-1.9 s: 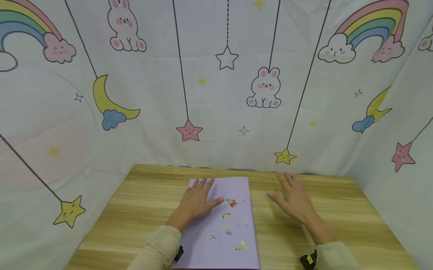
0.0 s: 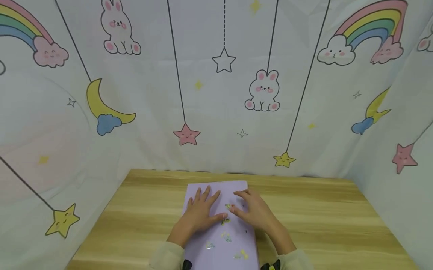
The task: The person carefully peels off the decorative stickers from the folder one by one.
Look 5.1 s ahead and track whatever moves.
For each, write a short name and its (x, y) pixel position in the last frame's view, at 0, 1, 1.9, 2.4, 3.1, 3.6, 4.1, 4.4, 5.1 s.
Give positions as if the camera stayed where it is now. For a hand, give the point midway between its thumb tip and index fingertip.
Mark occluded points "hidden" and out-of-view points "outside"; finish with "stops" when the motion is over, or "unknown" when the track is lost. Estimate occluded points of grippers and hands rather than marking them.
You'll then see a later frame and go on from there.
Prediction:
right hand: (228, 200) (230, 205) (227, 206) (229, 207) stops

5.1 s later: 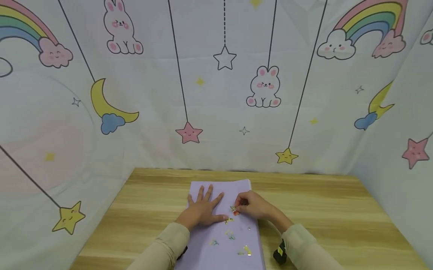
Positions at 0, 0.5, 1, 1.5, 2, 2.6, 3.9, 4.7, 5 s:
red flower sticker: (235, 211) (237, 205) (253, 197) (268, 203) stops
right hand: (233, 206) (236, 201) (251, 194) (265, 199) (267, 202) (267, 202) (267, 196) (238, 203) (230, 208)

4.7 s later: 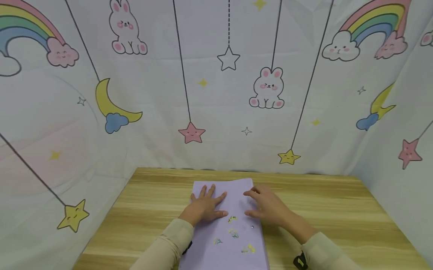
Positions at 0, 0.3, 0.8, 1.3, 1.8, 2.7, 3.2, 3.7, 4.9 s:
right hand: (241, 203) (233, 208) (229, 213) (230, 216) (229, 216) (231, 216) (231, 216) (232, 214) (235, 212)

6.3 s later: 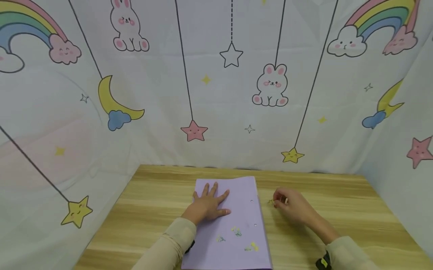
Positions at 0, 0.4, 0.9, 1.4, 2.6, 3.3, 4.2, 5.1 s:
small yellow-green flower sticker: (271, 201) (284, 200) (292, 200) (291, 202) (289, 206) (288, 206) hidden (288, 205)
right hand: (270, 200) (282, 198) (290, 199) (288, 200) (287, 208) (286, 202) (270, 200) (241, 209)

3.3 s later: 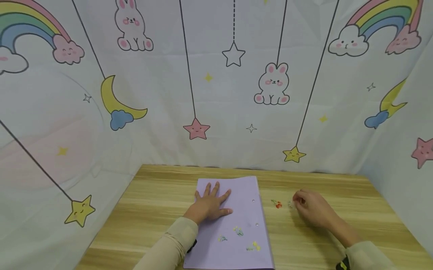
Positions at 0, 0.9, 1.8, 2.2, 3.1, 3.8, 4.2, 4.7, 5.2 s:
right hand: (288, 200) (272, 199) (243, 208) (236, 214) (233, 227) stops

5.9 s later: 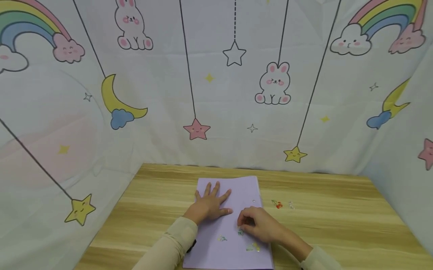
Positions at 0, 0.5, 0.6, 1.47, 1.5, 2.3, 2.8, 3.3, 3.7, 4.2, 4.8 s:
yellow flower sticker with teal leaves: (240, 230) (243, 226) (243, 225) (252, 216) (252, 215) (276, 206) (290, 201) (304, 204) (306, 202) (303, 205) (302, 206)
right hand: (236, 226) (240, 222) (241, 220) (251, 212) (252, 211) (273, 204) (289, 200) (301, 201) (304, 201) (300, 207) (301, 209)

